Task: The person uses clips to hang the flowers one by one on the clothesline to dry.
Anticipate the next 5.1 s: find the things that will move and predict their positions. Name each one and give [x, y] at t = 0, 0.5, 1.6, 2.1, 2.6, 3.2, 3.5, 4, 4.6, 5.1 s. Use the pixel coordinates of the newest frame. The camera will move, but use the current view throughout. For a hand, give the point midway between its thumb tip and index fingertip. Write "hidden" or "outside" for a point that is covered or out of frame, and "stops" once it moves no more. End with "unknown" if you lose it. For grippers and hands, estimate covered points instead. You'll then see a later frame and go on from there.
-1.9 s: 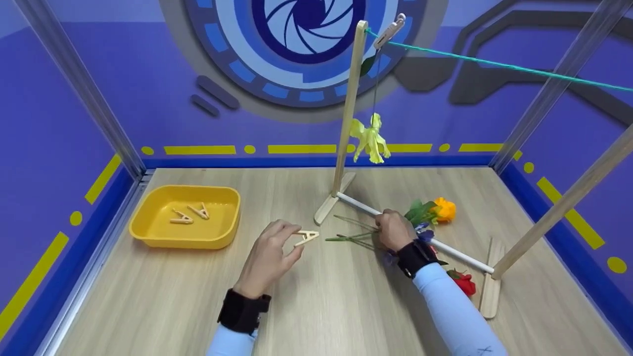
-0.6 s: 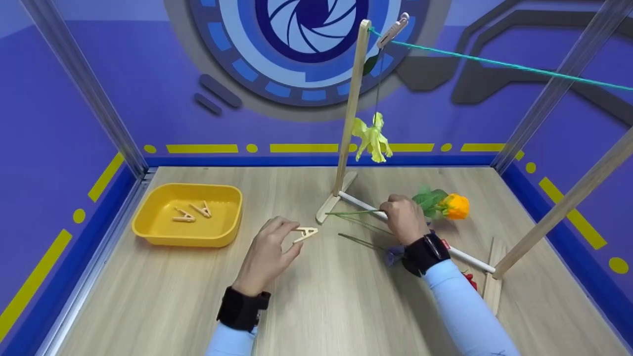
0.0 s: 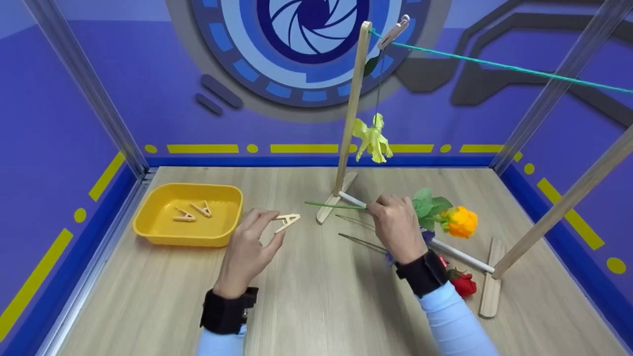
orange rose with stem: [413, 213] [391, 243] [367, 266] [366, 264] [365, 266] [365, 266] [365, 267] [376, 259] [386, 251] [386, 221]
left hand: [287, 226] [282, 225] [285, 226] [286, 227] [286, 227] [285, 227] [286, 228] [280, 225] [280, 221] [297, 213]
right hand: [374, 213] [357, 236] [333, 265] [334, 262] [337, 264] [337, 262] [339, 264] [348, 251] [365, 235] [379, 225]

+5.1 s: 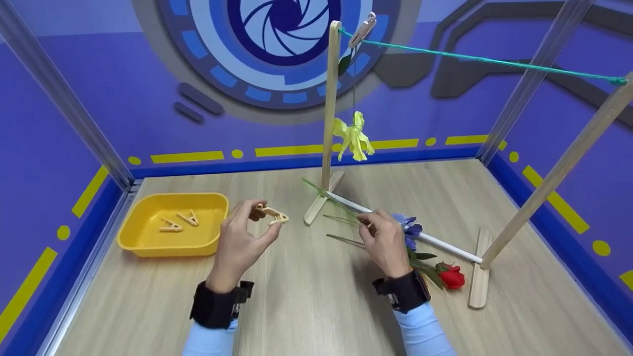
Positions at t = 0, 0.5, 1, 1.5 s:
orange rose with stem: [370, 219] [381, 227] [387, 208] hidden
beige clothespin: [274, 215] [300, 182] [323, 135] hidden
left hand: [278, 217] [308, 181] [331, 145] unknown
right hand: [363, 224] [377, 211] [392, 185] unknown

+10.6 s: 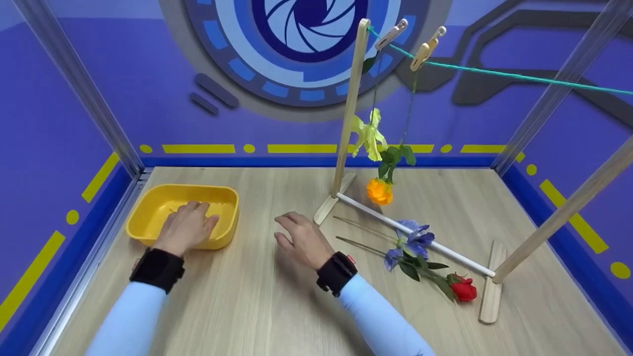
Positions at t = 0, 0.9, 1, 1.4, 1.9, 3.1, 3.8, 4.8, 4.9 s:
beige clothespin: hidden hidden hidden hidden hidden [265, 207] [301, 230] [318, 242] [318, 242]
right hand: [280, 229] [268, 233] [268, 234] [265, 236] [271, 237] [302, 237] [317, 238] [321, 250] [321, 249]

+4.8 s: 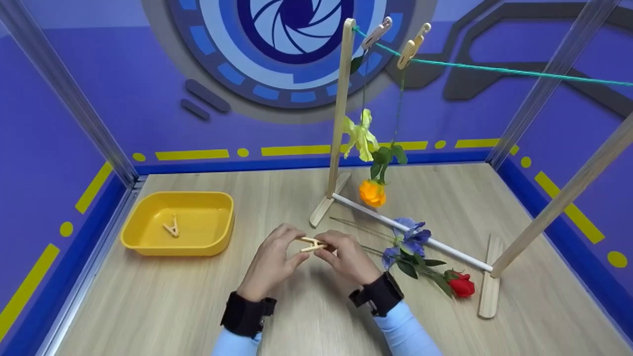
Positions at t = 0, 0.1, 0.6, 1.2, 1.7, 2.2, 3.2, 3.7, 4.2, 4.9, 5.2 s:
red rose with stem: [422, 267] [422, 267] [422, 267] [422, 267] [422, 267] [423, 268] [412, 252] [384, 258] [369, 267] stops
beige clothespin: [313, 244] [313, 244] [312, 243] [305, 238] [304, 237] [303, 236] [298, 233] [292, 231] stops
left hand: [312, 249] [312, 249] [309, 250] [304, 243] [303, 243] [303, 243] [296, 238] [290, 235] stops
right hand: [317, 251] [317, 251] [318, 250] [357, 240] [376, 252] [378, 253] [364, 239] [341, 252] [329, 265] [331, 266] [335, 263]

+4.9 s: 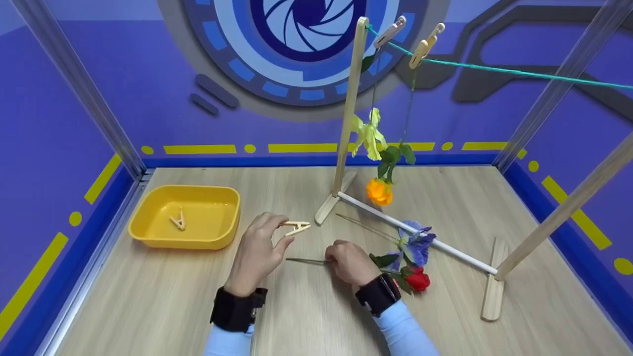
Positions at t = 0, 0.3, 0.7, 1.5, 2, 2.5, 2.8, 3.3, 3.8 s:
red rose with stem: [374, 268] [374, 268] [374, 268] [377, 264] [379, 250] [394, 248] [395, 242] [409, 219] [422, 197]
beige clothespin: [297, 227] [296, 227] [295, 226] [292, 225] [292, 224] [314, 219] [334, 198] [357, 150] [394, 95]
left hand: [296, 231] [295, 231] [293, 231] [291, 230] [291, 230] [313, 225] [332, 202] [359, 152] [395, 107]
right hand: [336, 264] [339, 261] [343, 262] [347, 255] [361, 240] [382, 228] [397, 219] [417, 201] [429, 178]

